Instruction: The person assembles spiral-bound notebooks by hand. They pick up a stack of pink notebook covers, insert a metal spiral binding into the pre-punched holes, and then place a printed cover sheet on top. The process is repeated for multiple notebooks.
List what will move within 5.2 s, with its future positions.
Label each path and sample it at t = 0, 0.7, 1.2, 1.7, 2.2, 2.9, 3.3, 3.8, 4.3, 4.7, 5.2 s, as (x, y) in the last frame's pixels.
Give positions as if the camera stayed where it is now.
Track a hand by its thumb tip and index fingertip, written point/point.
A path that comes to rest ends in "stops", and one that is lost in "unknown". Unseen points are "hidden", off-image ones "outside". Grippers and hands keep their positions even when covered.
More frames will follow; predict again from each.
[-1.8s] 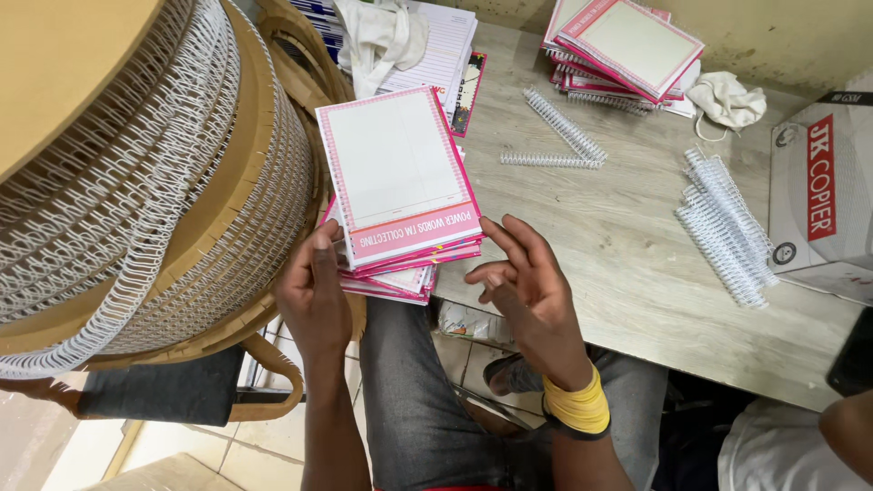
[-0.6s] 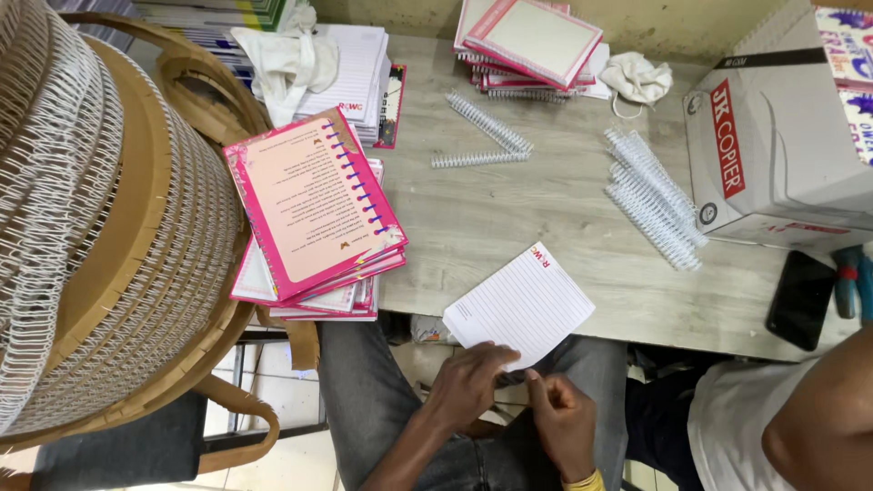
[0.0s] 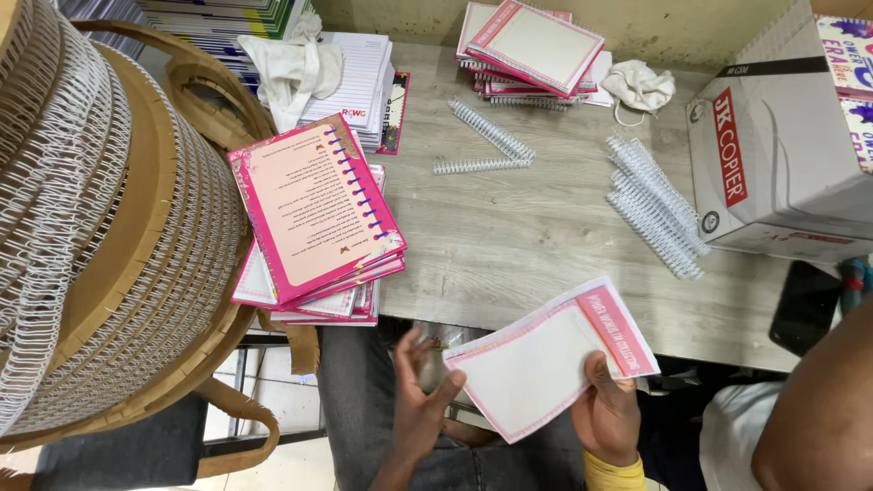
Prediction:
pink-bordered punched page stack: (548, 359) (516, 283) (518, 289) (520, 295) (516, 296) (504, 314) (507, 315) stops
white wire spiral binding: (483, 166) (483, 166) (483, 166) (483, 166) (483, 166) (483, 166) (492, 179) (578, 291) (522, 376) (502, 379) (519, 364)
left hand: (459, 374)/(419, 327) (455, 278)/(460, 283) (468, 274)/(470, 260) (475, 283)/(476, 273) (466, 288)/(464, 293) (466, 347)/(477, 342) (467, 348)/(475, 343) (468, 341)/(475, 347) (467, 343)/(476, 343) (465, 343)/(475, 344) (473, 355)/(478, 341)
right hand: (599, 354)/(599, 311) (570, 312)/(563, 298) (565, 299)/(560, 289) (569, 302)/(565, 291) (558, 309)/(557, 316) (527, 193)/(514, 168) (495, 175)/(491, 178) (540, 291)/(528, 296) (490, 365)/(491, 366) (472, 359)/(482, 356) (486, 364)/(511, 357)

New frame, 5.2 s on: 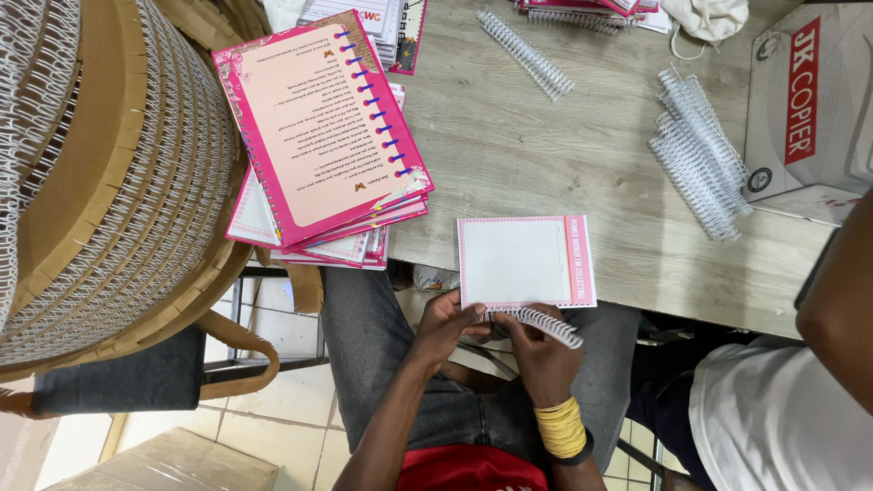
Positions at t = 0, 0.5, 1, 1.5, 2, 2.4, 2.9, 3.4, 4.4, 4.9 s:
white wire spiral binding: (535, 321) (535, 313) (538, 312) (534, 311) (515, 308) stops
left hand: (485, 307)/(488, 292) (488, 301)/(486, 295) (491, 313)/(493, 316) (491, 301)/(492, 310) (467, 302)/(469, 303) (465, 301)/(469, 303) (487, 311)/(477, 307) (471, 304)/(469, 302) (482, 291)/(477, 304) (496, 306)/(503, 320)
right hand: (499, 318)/(525, 312) (500, 307)/(504, 335) (496, 304)/(500, 329) (518, 295)/(511, 303) (560, 288)/(556, 307) (568, 297)/(562, 318) (575, 281)/(564, 316) (560, 301)/(559, 313) (556, 287)/(541, 330) (521, 305)/(521, 289)

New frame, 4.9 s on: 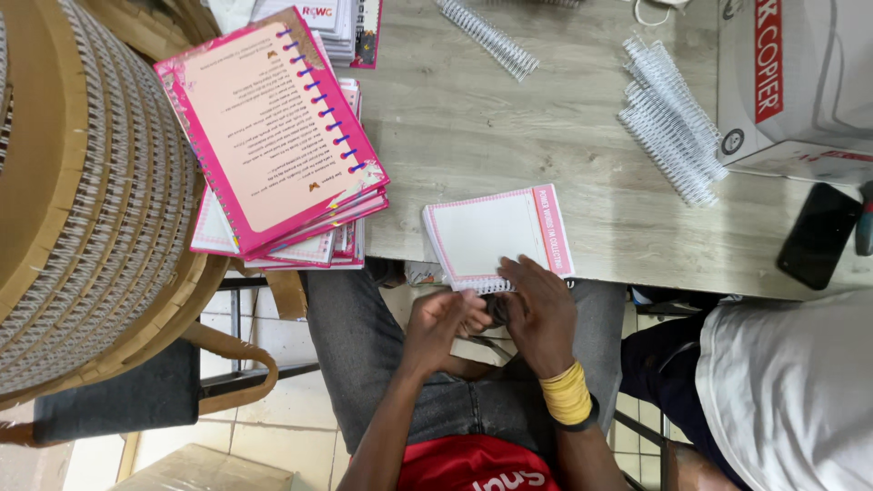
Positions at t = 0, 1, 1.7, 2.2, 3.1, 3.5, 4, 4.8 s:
pink-bordered punched page stack: (498, 237) (465, 288) (492, 209) (496, 186) stops
pink printed notebook cover: (270, 127) (270, 127) (269, 124) (251, 151) (510, 286) (550, 288) (534, 283) (490, 302)
colourful ROWG notebook cover: hidden hidden hidden hidden (462, 246) (465, 266) (472, 260) (426, 298)
white wire spiral binding: (496, 286) (540, 303) (466, 256) (502, 265) stops
left hand: (474, 293)/(484, 306) (438, 289)/(447, 297) (375, 179)/(363, 159) (286, 240)/(304, 242) (448, 292)/(457, 275) (427, 293)/(423, 272) (457, 314)/(472, 290) (462, 311)/(451, 287)
right hand: (500, 290)/(498, 274) (541, 271)/(529, 263) (476, 261)/(477, 243) (496, 298)/(483, 282) (537, 315)/(529, 297) (578, 319)/(573, 300) (556, 323)/(550, 310) (531, 321)/(528, 329)

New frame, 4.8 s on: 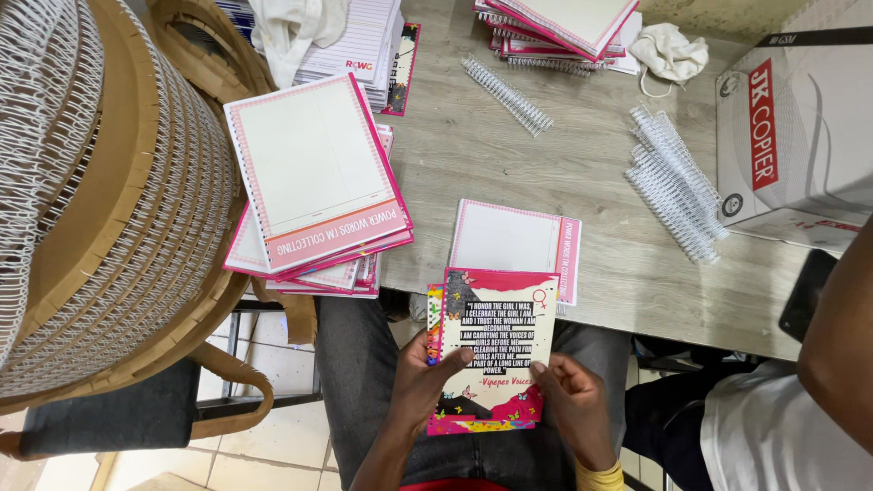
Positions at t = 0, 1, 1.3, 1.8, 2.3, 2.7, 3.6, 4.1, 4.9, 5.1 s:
pink-bordered punched page stack: (516, 245) (516, 245) (516, 245) (518, 258) (528, 272) (482, 270) (484, 280) (482, 281) (530, 292) (522, 309)
pink printed notebook cover: (496, 344) (518, 322) (568, 238) (574, 238) (657, 307) (640, 332) (575, 307) (571, 313) (446, 289) (491, 261)
colourful ROWG notebook cover: (435, 334) (465, 288) (483, 226) hidden hidden hidden hidden hidden hidden hidden
white wire spiral binding: (517, 306) (517, 306) (517, 306) (517, 303) (522, 326) (516, 299) (524, 294) (529, 296) (548, 348) (542, 355)
left hand: (471, 349)/(460, 325) (460, 329)/(462, 303) (483, 245)/(502, 219) (473, 262)/(463, 250) (498, 328)/(496, 333) (485, 326)/(493, 324) (506, 329)/(505, 324) (504, 325)/(511, 310) (504, 339)/(466, 314) (478, 348)/(465, 331)
right hand: (537, 366)/(533, 373) (542, 340)/(543, 302) (577, 265)/(584, 237) (576, 269)/(580, 257) (640, 340)/(659, 310) (640, 368)/(651, 339) (601, 321)/(594, 303) (591, 332)/(584, 312) (537, 347)/(531, 329) (521, 352)/(519, 342)

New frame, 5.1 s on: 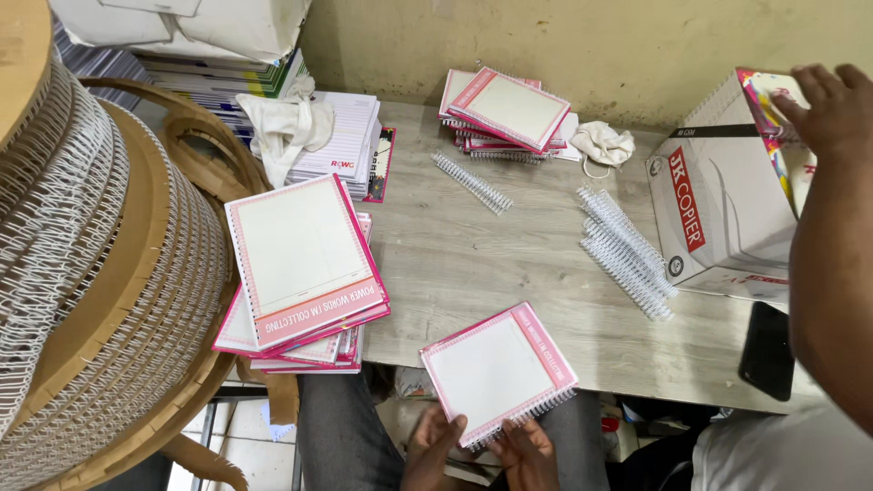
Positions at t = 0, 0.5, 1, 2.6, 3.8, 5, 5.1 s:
pink-bordered punched page stack: (498, 372) (488, 373) (485, 371) (472, 90) stops
pink-bordered punched page stack: (304, 259) (304, 259) (304, 259) (304, 259) (304, 252) (472, 374) (479, 381)
white wire spiral binding: (522, 419) (497, 425) (492, 424) (480, 108) stops
left hand: (462, 417)/(450, 401) (456, 417)/(443, 387) (451, 413)/(438, 384) (457, 405)/(464, 404) (236, 311)/(231, 294) (454, 448)/(482, 458) (461, 449)/(487, 455)
right hand: (506, 420)/(503, 410) (512, 421)/(513, 434) (528, 425)/(520, 432) (718, 134)/(668, 133) (391, 353)/(378, 300) (481, 411)/(471, 400) (486, 415)/(478, 407)

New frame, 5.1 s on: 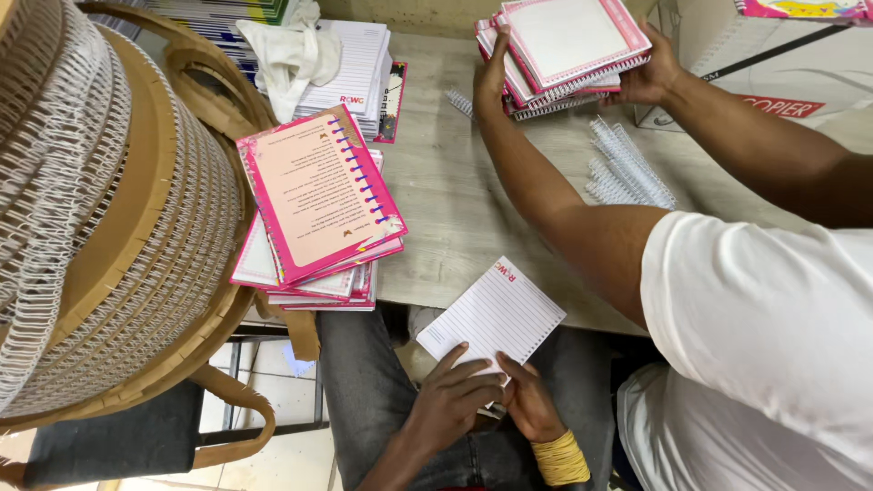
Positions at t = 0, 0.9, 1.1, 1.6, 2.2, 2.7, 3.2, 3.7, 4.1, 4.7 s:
pink-bordered punched page stack: (491, 322) (519, 329) (490, 340) (499, 288) (508, 284) (508, 275) (512, 272) (502, 313) stops
white wire spiral binding: (461, 104) (461, 104) (461, 104) (461, 104) (461, 104) (461, 104) (461, 104) (473, 109) (506, 29) (468, 148)
white wire spiral binding: hidden hidden hidden hidden hidden hidden hidden (475, 112) (533, 34) (472, 135)
left hand: (474, 384)/(499, 388) (419, 347)/(419, 335) (410, 342)/(447, 331) (448, 291)/(457, 289) (478, 276)/(466, 246) (463, 259)/(462, 253) (458, 295)/(463, 307) (457, 335)/(458, 321) (456, 332)/(465, 326) (457, 331)/(465, 326)
right hand: (498, 354)/(490, 347) (575, 345)/(567, 333) (537, 362)/(539, 370) (555, 302)/(542, 292) (546, 283)/(552, 255) (547, 283)/(545, 285) (553, 257)/(551, 256) (493, 124)/(513, 100) (528, 72)/(536, 30) (532, 162)/(527, 148)

